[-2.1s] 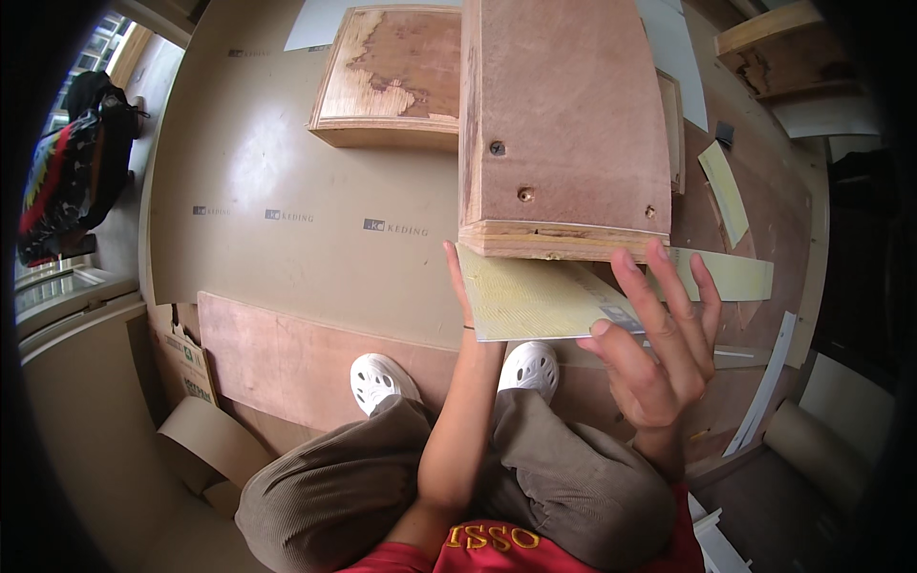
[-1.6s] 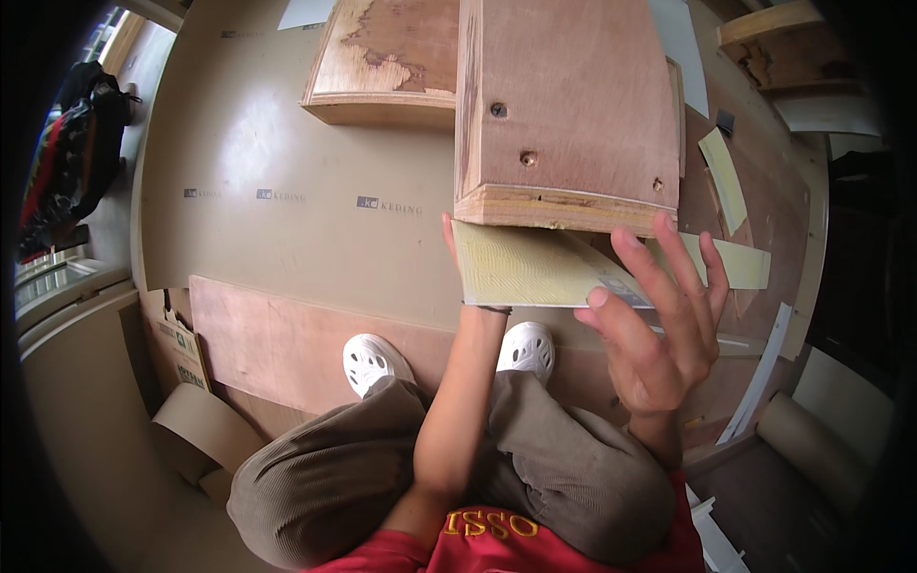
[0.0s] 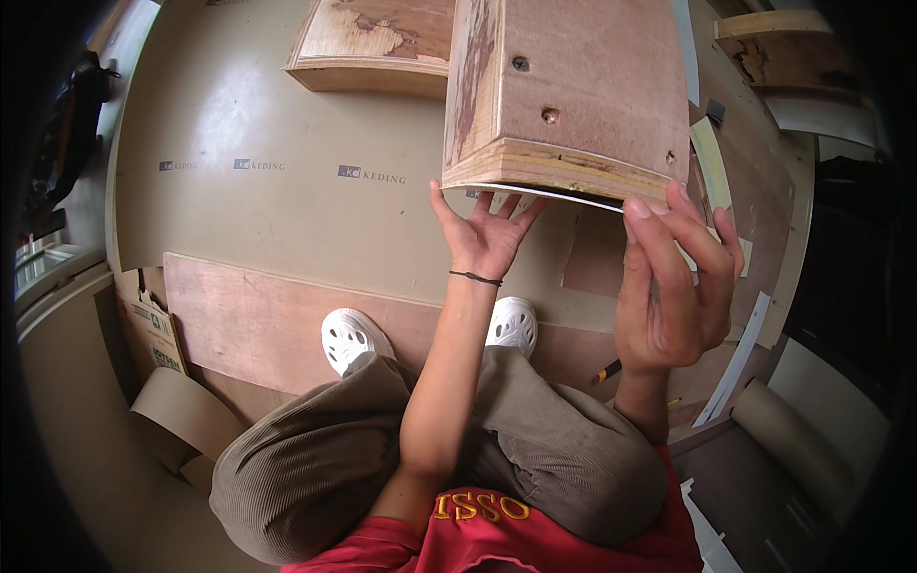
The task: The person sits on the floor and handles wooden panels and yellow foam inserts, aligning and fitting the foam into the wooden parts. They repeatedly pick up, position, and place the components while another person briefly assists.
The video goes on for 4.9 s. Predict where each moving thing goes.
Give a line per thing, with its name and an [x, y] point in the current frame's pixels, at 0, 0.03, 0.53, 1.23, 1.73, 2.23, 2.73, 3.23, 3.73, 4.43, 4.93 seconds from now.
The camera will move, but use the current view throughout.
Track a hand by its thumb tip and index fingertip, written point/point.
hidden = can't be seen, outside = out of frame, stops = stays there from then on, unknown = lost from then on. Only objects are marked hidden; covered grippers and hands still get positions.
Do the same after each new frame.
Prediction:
long plywood drawer with white interior: [573, 72] [573, 72] [573, 72] [573, 72] [573, 72] [573, 72] [573, 72] [573, 72] [573, 72] outside [659, 8]
laminate sheet with yellow glued back: [537, 192] [537, 192] [538, 185] [558, 187] [549, 190] [579, 190] [574, 188] [535, 184] [529, 184] [576, 188] [611, 192]
right hand: [629, 218]/[630, 199] [629, 219]/[629, 201] [636, 209]/[638, 193] [636, 208]/[659, 192] [629, 217]/[707, 183] [635, 209]/[670, 194] [641, 203]/[675, 182] [619, 197]/[640, 174] [590, 200]/[615, 145] [493, 199]/[533, 101] [612, 239]/[641, 242]

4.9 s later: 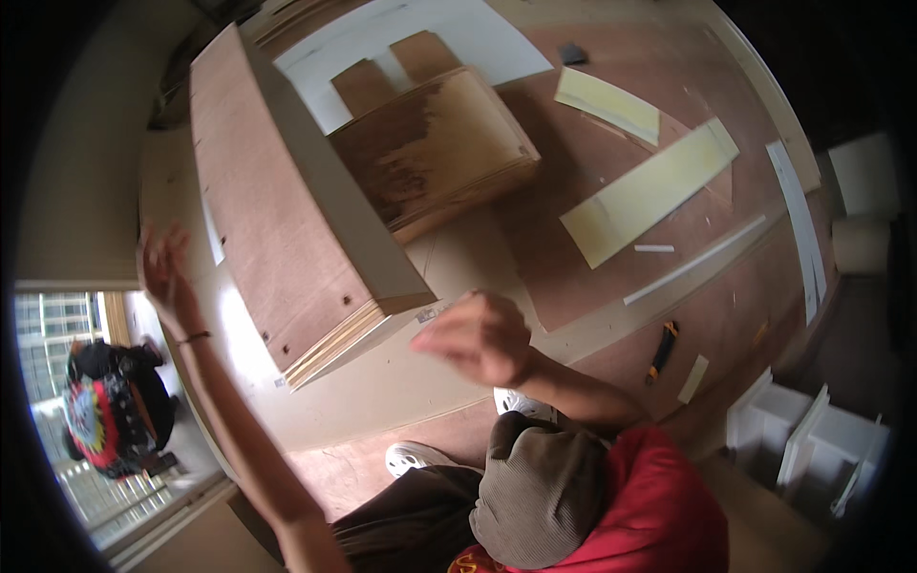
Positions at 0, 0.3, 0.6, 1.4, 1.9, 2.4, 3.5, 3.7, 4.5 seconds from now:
long plywood drawer with white interior: [287, 215] [334, 208] [314, 200] [302, 225] [275, 193] [190, 241] [233, 171] [257, 185] [273, 169]
laminate sheet with yellow glued back: [370, 338] [400, 343] [384, 347] [385, 322] [382, 323] [323, 370] [447, 288] [440, 307] [412, 325]
left hand: [159, 245]/[152, 224] [277, 167]/[287, 139] [316, 196]/[325, 184] [343, 154]/[340, 157] [342, 160]/[351, 143] [212, 296]/[195, 280] [380, 339]/[363, 207] [382, 336]/[370, 234] [370, 344]/[363, 244]
right hand: [417, 350]/[422, 344] [555, 385]/[559, 383] [550, 427]/[553, 430] [481, 517]/[492, 503] [484, 542]/[490, 539] [651, 207]/[641, 171] [440, 272]/[416, 238] [459, 282]/[419, 243] [446, 291]/[406, 264]

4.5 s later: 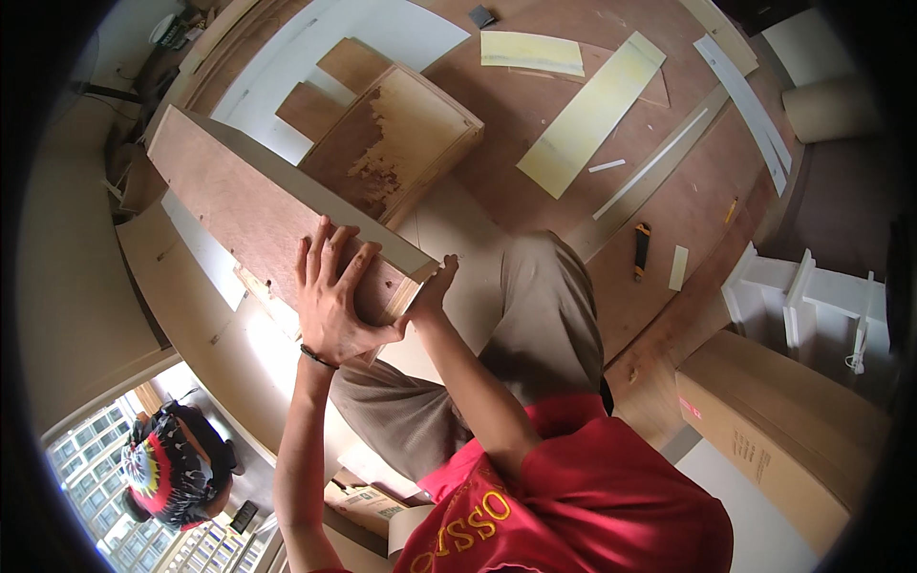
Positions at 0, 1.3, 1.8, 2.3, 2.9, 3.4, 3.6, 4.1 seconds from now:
long plywood drawer with white interior: [279, 215] [271, 234] [274, 238] [271, 241] [278, 231] [277, 220] [276, 223] [297, 237]
laminate sheet with yellow glued back: [418, 295] [416, 294] [437, 275] [414, 279] [398, 291] [403, 287] [402, 282] [410, 296]
left hand: [405, 318]/[374, 246] [400, 313]/[371, 241] [412, 301]/[376, 228] [392, 269]/[360, 216] [357, 216]/[351, 197] [357, 204]/[349, 184] [355, 208]/[347, 189] [302, 202]/[290, 174]
right hand: [438, 257]/[397, 247] [463, 262]/[440, 254] [452, 254]/[452, 232] [460, 237]/[430, 210] [474, 283]/[491, 233] [447, 201]/[442, 152] [439, 202]/[413, 164] [471, 275]/[469, 263]

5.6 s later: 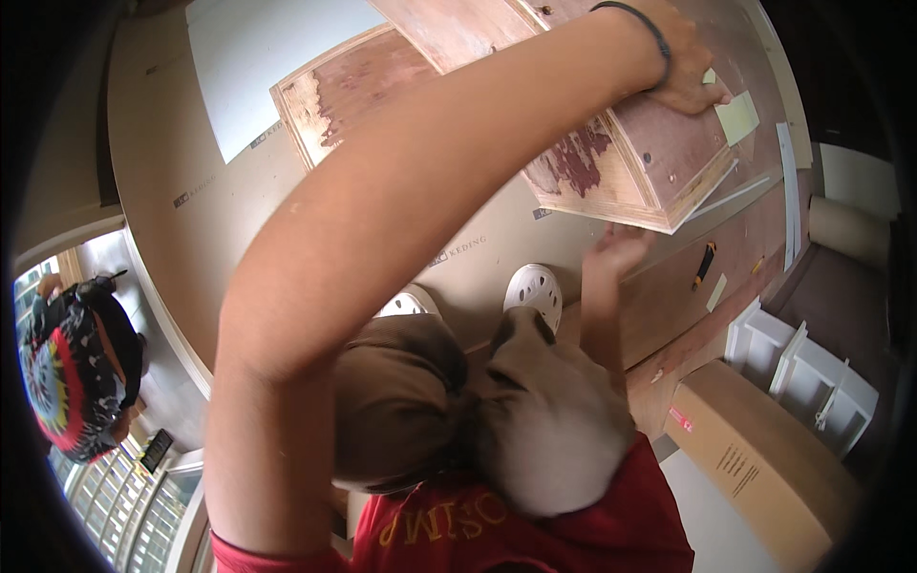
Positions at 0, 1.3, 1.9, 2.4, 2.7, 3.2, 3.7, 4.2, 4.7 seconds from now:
long plywood drawer with white interior: [587, 86] [608, 106] [595, 98] [504, 26] [502, 21] [455, 58] [620, 76] [619, 73] [575, 70]
laminate sheet with yellow glued back: [695, 205] [697, 184] [683, 183] [613, 167] [622, 186] [558, 140] [661, 144] [541, 134] [668, 156]
left hand: [706, 96]/[668, 68] [678, 50]/[690, 41] [696, 40]/[684, 33] outside outside outside [699, 36]/[614, 7] [693, 41]/[603, 27] [684, 28]/[618, 23]
right hand: [659, 221]/[646, 201] [698, 183]/[714, 164] [596, 175]/[579, 159] [556, 168]/[540, 156] [597, 172]/[573, 152] [589, 139]/[548, 136] [593, 157]/[583, 144] [609, 155]/[573, 140] [658, 170]/[636, 150]

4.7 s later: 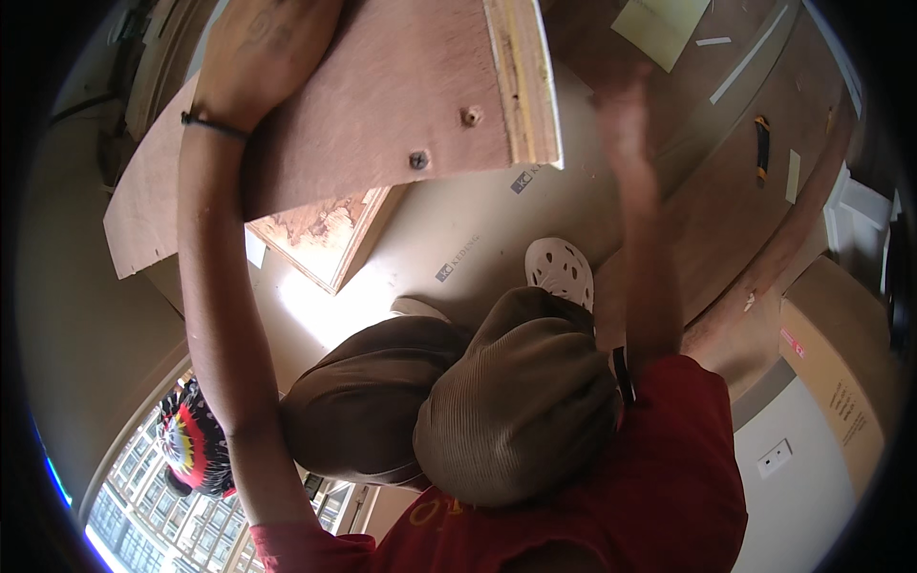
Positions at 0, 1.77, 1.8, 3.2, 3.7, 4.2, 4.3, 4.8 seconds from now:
long plywood drawer with white interior: [322, 115] [260, 149] [258, 137] [308, 86] [310, 100] [251, 96] [252, 120] [262, 153]
laminate sheet with yellow glued back: [550, 79] [546, 190] [532, 210] [584, 153] [594, 152] [519, 140] [528, 166] [541, 169]
left hand: outside [432, 35]/[382, 93] [437, 31]/[385, 88] [401, 43]/[335, 130] [404, 56]/[337, 135] [404, 47]/[361, 99] [414, 47]/[365, 106] outside/[346, 82]
right hand: [632, 67]/[602, 52] [700, 60]/outside [683, 52]/outside [561, 43]/[525, 126] [539, 53]/[529, 126] outside/[523, 87] outside/[537, 94] [818, 251]/[799, 64]

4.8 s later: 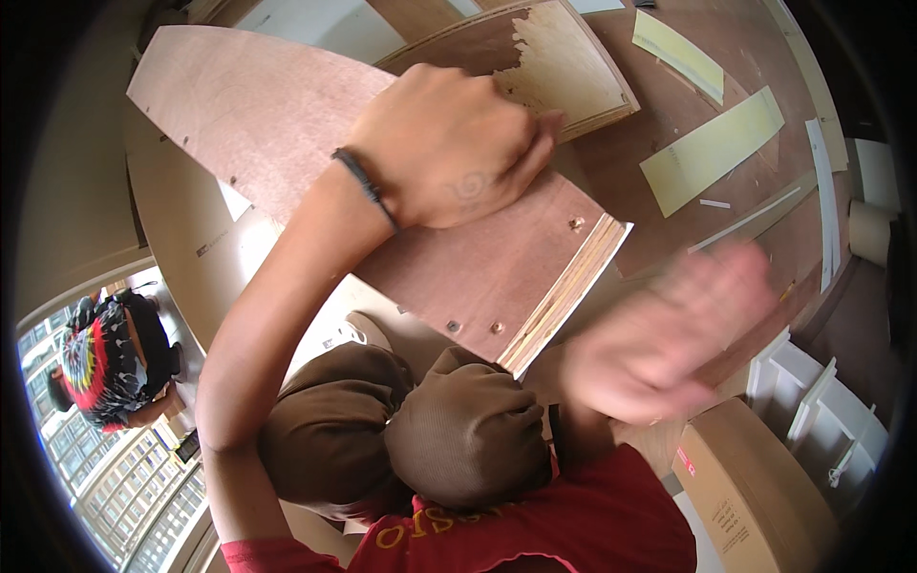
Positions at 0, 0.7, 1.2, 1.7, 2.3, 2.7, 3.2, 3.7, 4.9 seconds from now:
long plywood drawer with white interior: [365, 172] [343, 154] [350, 142] [371, 136] [374, 142] [385, 139] [354, 132] [363, 120] [403, 131]
laminate sheet with yellow glued back: [576, 304] [549, 289] [563, 276] [568, 273] [568, 283] [572, 262] [557, 260] [568, 233] [638, 203]
left hand: [558, 128]/[465, 157] [536, 110]/[469, 136] [534, 106]/[475, 128] [535, 93]/[474, 116] [536, 102]/[474, 128] [534, 87]/[477, 112] [524, 80]/[463, 101] [527, 76]/[487, 90] [536, 60]/[521, 61]
right hand: [720, 399]/[763, 288] [625, 331]/[716, 197] [701, 231]/[751, 147] [658, 174]/[595, 144] [631, 164]/[605, 146] [679, 204]/[669, 137] [675, 283]/[716, 177] [713, 208]/[727, 145] [549, 202]/[548, 180]

